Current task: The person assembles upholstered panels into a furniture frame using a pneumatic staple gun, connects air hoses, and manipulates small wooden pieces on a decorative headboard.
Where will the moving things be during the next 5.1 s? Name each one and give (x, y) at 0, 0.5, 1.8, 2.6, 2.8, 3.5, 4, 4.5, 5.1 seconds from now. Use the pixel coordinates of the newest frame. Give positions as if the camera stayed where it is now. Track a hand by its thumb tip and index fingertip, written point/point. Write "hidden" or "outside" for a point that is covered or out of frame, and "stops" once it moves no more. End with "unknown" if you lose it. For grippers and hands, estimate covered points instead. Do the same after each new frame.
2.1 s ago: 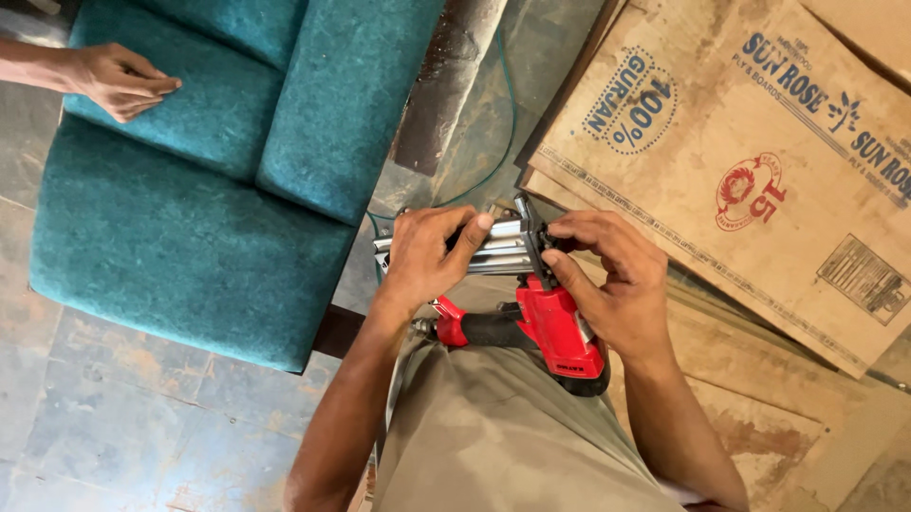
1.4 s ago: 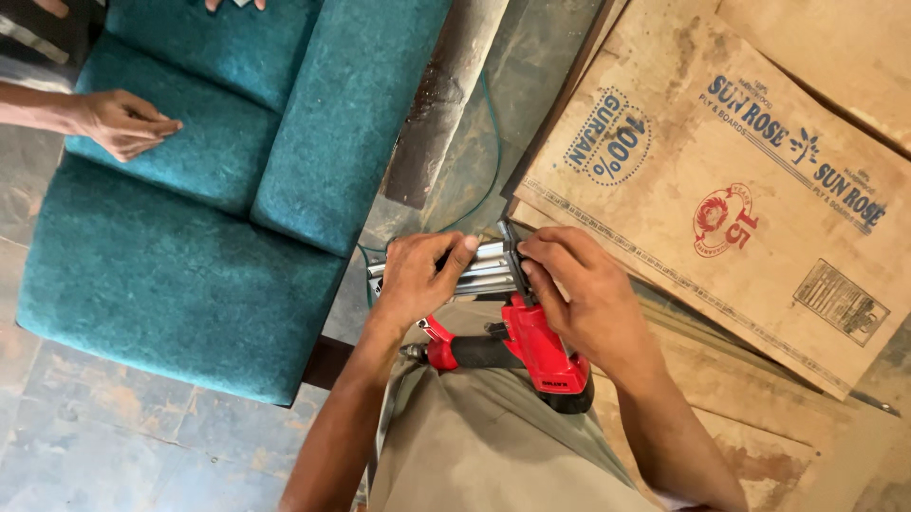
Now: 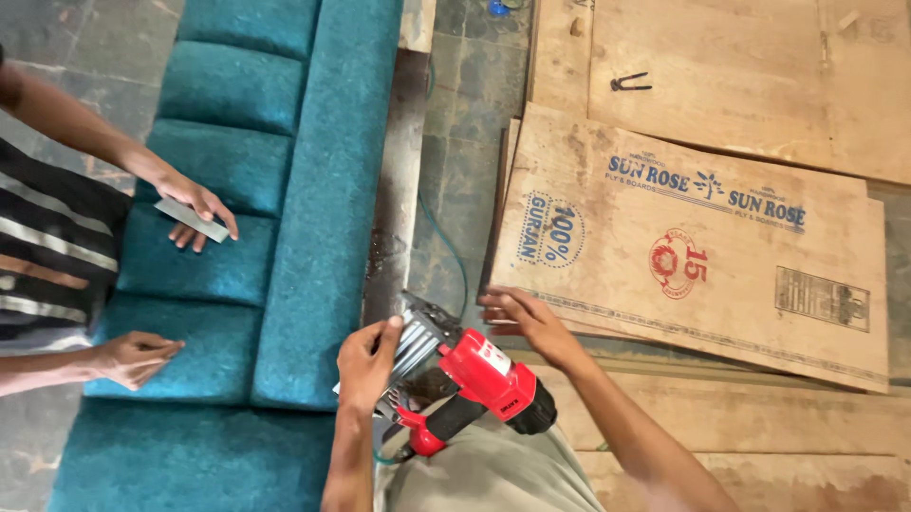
red pneumatic staple gun: (458, 378) (474, 289) (252, 272) (252, 272) (252, 272) hidden hidden hidden hidden
left hand: (394, 320)/(395, 336) (362, 293)/(379, 303) outside (640, 50)/(641, 48) outside outside outside outside outside
right hand: (504, 300)/(486, 292) (457, 366)/(448, 335) (347, 268)/(348, 270) (678, 43)/(654, 38) outside outside outside outside outside

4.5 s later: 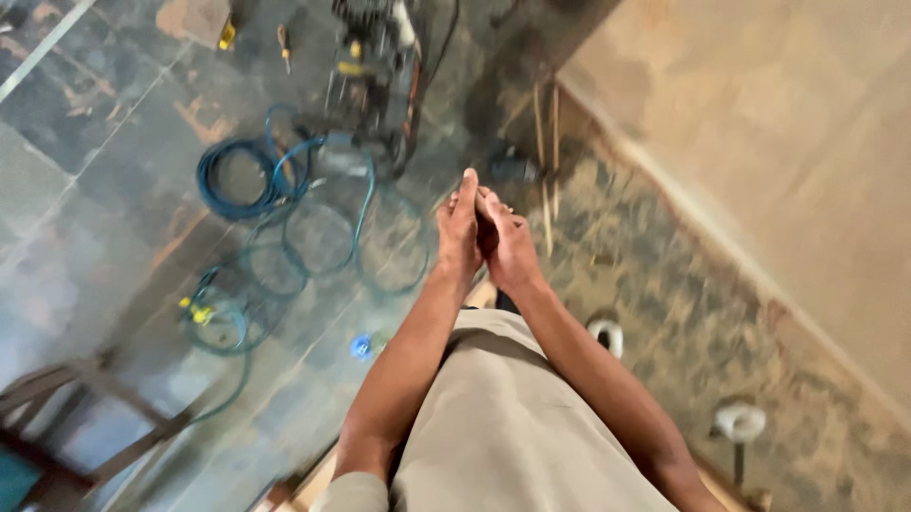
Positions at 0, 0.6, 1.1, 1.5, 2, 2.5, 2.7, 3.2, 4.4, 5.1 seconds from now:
left hand: (468, 171)/(483, 191) outside outside outside outside outside outside outside outside outside
right hand: (494, 193)/(471, 183) outside outside outside outside outside outside outside outside outside/(492, 11)

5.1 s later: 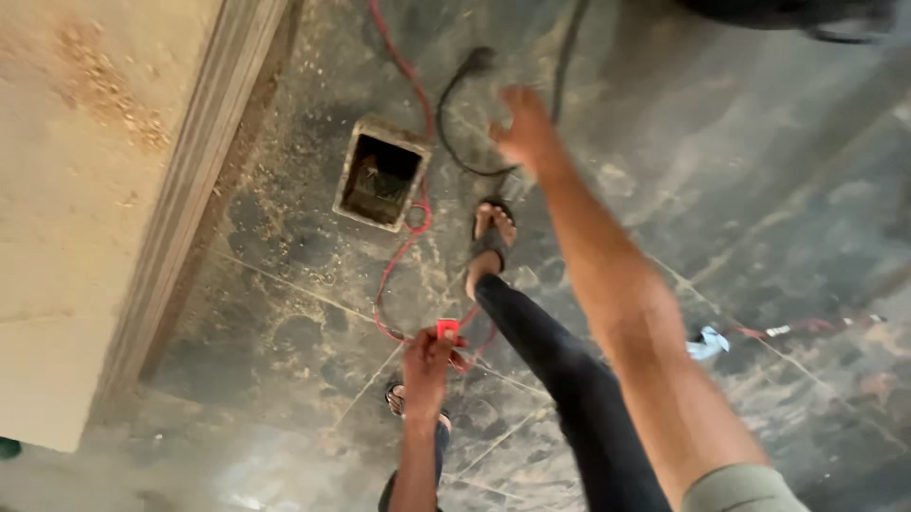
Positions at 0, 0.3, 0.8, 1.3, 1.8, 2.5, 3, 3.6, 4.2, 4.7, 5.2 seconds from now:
red and white socket on red extension cord: (448, 331) (440, 332) outside outside hidden hidden hidden hidden hidden hidden hidden
black compressor power plug with cord: (480, 60) (476, 68) (666, 444) outside hidden hidden hidden hidden hidden hidden hidden
left hand: (446, 332)/(452, 331) (443, 337)/(448, 334) (542, 505)/(541, 485) outside outside unknown
right hand: (489, 125)/(501, 87) (491, 110)/(482, 72) (634, 428)/(646, 403) outside unknown

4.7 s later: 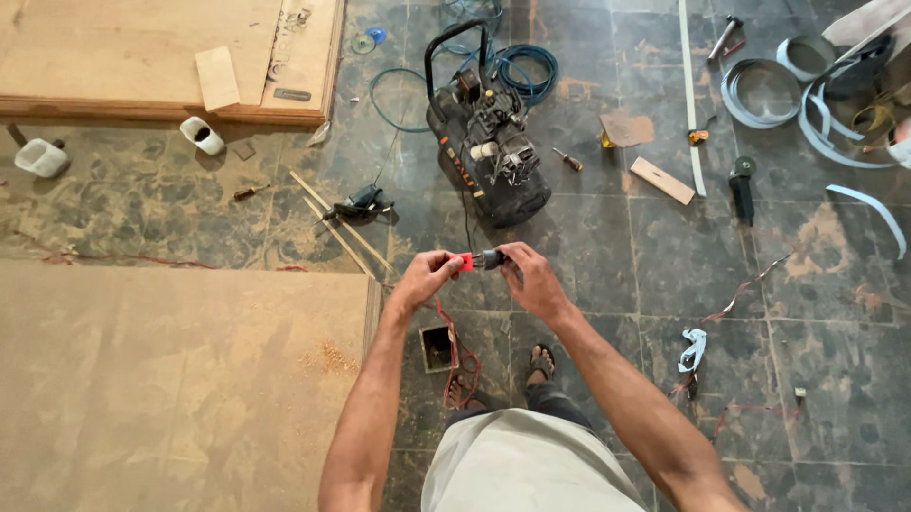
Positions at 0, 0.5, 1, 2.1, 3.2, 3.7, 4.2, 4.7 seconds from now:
red and white socket on red extension cord: (464, 263) (462, 269) (463, 272) (455, 266) (479, 236) (479, 236) hidden hidden
black compressor power plug with cord: (492, 259) (491, 265) (486, 269) (469, 260) (470, 231) (470, 231) hidden hidden
left hand: (458, 262)/(461, 267) (455, 263)/(461, 268) (458, 266)/(463, 269) (455, 267)/(460, 272) (464, 303)/(456, 301) (501, 260)/(504, 260) (467, 224)/(479, 231) (304, 194)/(316, 201)
right hand: (503, 267)/(499, 249) (502, 273)/(497, 254) (498, 276)/(494, 258) (484, 266)/(479, 254) (522, 314)/(522, 306) (520, 256)/(507, 259) (493, 223)/(478, 228) (305, 174)/(293, 188)

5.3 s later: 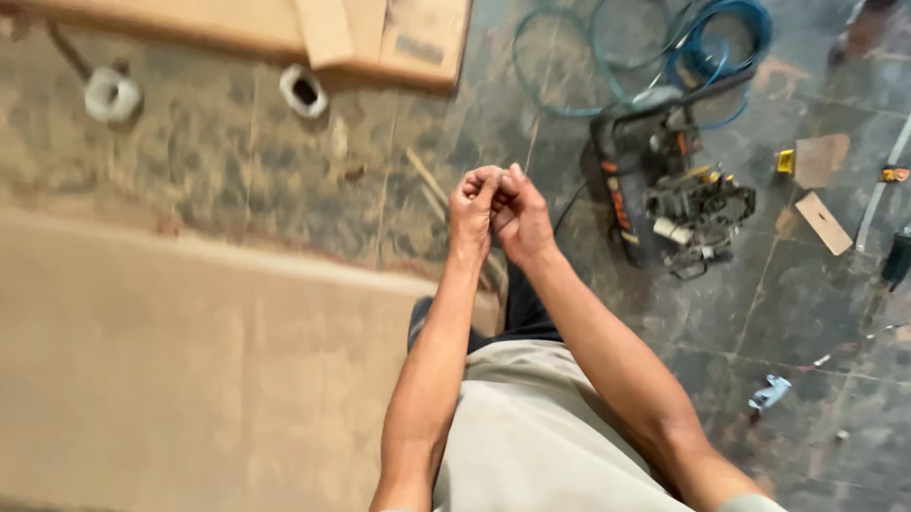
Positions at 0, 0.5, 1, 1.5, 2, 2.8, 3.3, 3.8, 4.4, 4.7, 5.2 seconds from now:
left hand: (495, 174)/(495, 175) outside outside outside outside outside outside outside outside outside outside
right hand: (519, 169)/(492, 174) outside outside outside outside outside outside outside outside outside outside

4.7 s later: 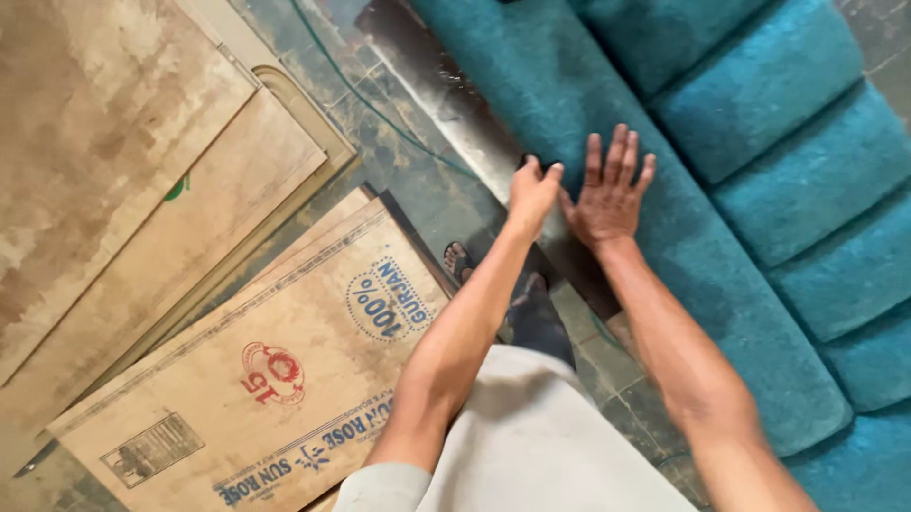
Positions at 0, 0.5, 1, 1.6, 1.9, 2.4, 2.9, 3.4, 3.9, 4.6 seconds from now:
left hand: (559, 168)/(544, 166) (402, 64)/(421, 69) outside outside outside outside outside outside outside outside
right hand: (557, 194)/(596, 140) (440, 111)/(455, 64) outside outside outside outside outside outside outside outside

